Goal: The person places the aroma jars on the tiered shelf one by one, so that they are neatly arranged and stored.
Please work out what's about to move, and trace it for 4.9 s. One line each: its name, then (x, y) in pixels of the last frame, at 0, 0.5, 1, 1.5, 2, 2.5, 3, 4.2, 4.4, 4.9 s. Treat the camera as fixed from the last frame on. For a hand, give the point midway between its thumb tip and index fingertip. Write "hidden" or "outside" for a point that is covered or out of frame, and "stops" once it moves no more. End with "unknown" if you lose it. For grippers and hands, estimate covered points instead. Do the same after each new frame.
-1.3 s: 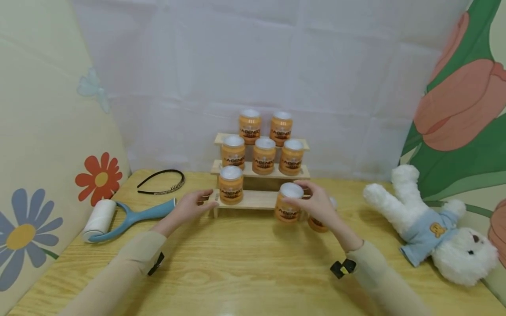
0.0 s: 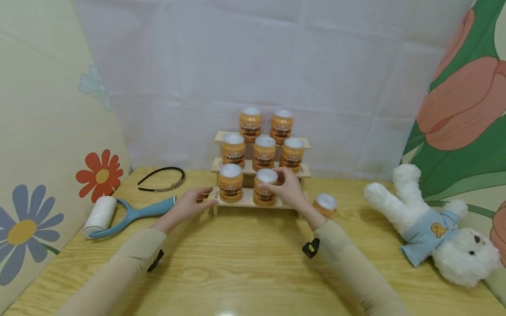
right hand: (249, 178) (248, 176) (246, 176) (247, 175) (269, 177) (291, 184) (304, 192) (308, 203) (309, 203) (312, 199)

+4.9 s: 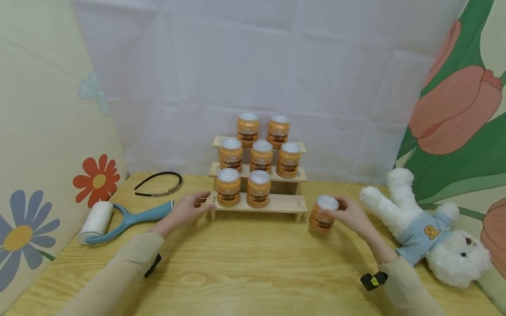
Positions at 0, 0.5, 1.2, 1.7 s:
orange aroma jar with white lid: (323, 214) (309, 202) (294, 196) hidden
right hand: (309, 202) (295, 190) (279, 184) unknown

